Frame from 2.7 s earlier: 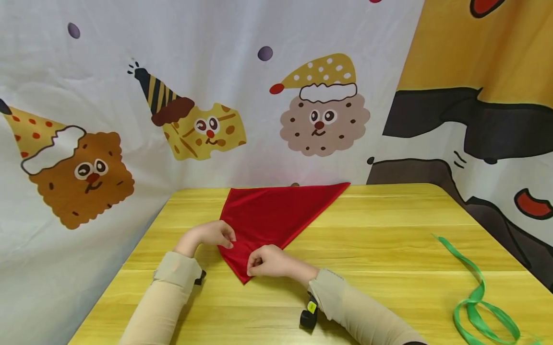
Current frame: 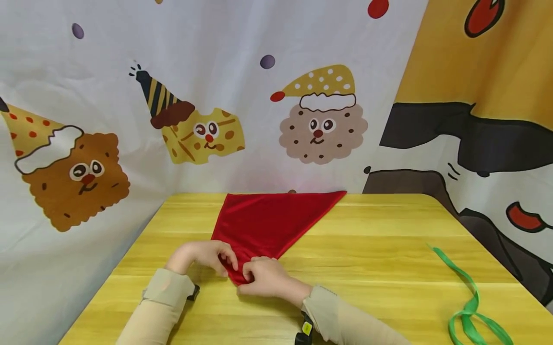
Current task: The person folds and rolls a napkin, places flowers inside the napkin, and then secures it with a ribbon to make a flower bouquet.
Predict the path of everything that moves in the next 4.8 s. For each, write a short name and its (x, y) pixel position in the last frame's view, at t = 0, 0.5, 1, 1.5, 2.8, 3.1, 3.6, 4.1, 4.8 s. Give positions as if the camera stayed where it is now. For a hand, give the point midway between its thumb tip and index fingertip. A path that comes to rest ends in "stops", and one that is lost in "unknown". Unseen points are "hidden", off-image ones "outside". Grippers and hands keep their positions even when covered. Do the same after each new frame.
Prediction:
left hand: (231, 274) (232, 274) (231, 270) (234, 261) (227, 266) (226, 267) (227, 263) (238, 248) (253, 241)
right hand: (247, 289) (246, 281) (248, 275) (255, 266) (250, 277) (250, 277) (250, 276) (258, 261) (271, 259)

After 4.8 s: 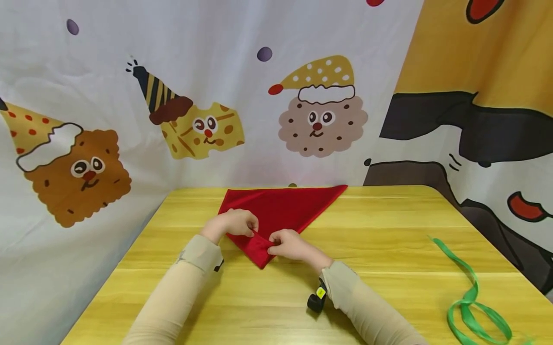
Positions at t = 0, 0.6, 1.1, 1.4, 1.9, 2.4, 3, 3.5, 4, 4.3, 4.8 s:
left hand: (253, 235) (259, 237) (257, 243) (257, 245) (256, 247) (254, 249) (253, 251) (253, 252) (254, 251) stops
right hand: (271, 252) (268, 250) (265, 264) (264, 264) (264, 264) (263, 267) (263, 269) (267, 264) (268, 258) (268, 257) (267, 254)

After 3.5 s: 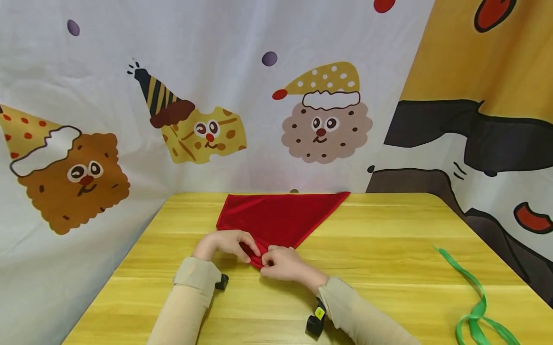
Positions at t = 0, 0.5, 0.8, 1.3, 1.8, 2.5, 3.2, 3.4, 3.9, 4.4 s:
left hand: (255, 260) (255, 259) (256, 258) (256, 255) (260, 248) (270, 238) (279, 235) stops
right hand: (269, 273) (270, 267) (270, 266) (269, 262) (274, 257) (284, 249) (291, 246) stops

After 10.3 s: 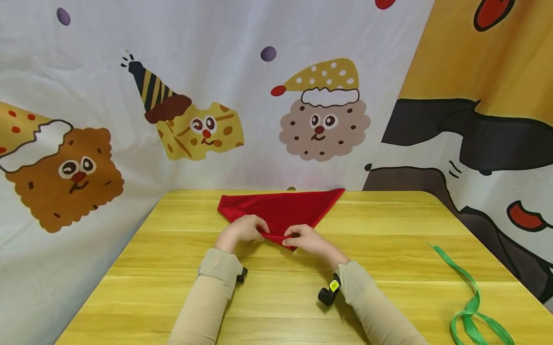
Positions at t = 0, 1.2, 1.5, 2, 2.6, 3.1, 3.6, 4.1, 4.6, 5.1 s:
left hand: (267, 238) (276, 224) (281, 221) (289, 224) (289, 234) stops
right hand: (285, 244) (294, 232) (299, 232) (304, 235) (304, 234) (306, 234) (296, 236) (295, 239) (297, 245) (297, 250)

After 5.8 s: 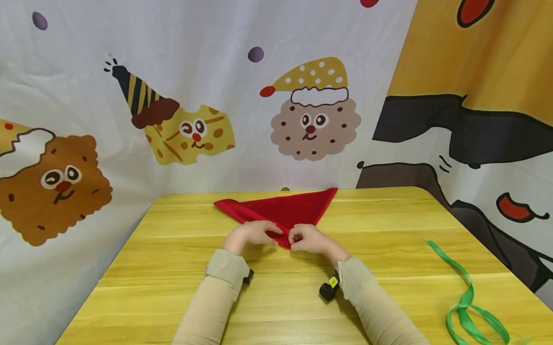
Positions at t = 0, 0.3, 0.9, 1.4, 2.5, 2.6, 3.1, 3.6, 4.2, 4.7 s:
red cloth napkin: (283, 215) (282, 215) (281, 216) (279, 218) (277, 222) stops
left hand: (282, 239) (281, 239) (283, 242) (279, 241) (275, 239) (276, 239) (276, 236) (269, 225) (273, 230) (276, 230)
right hand: (294, 248) (296, 246) (299, 245) (299, 245) (303, 244) (303, 243) (304, 237) (304, 232) (306, 233) (306, 238)

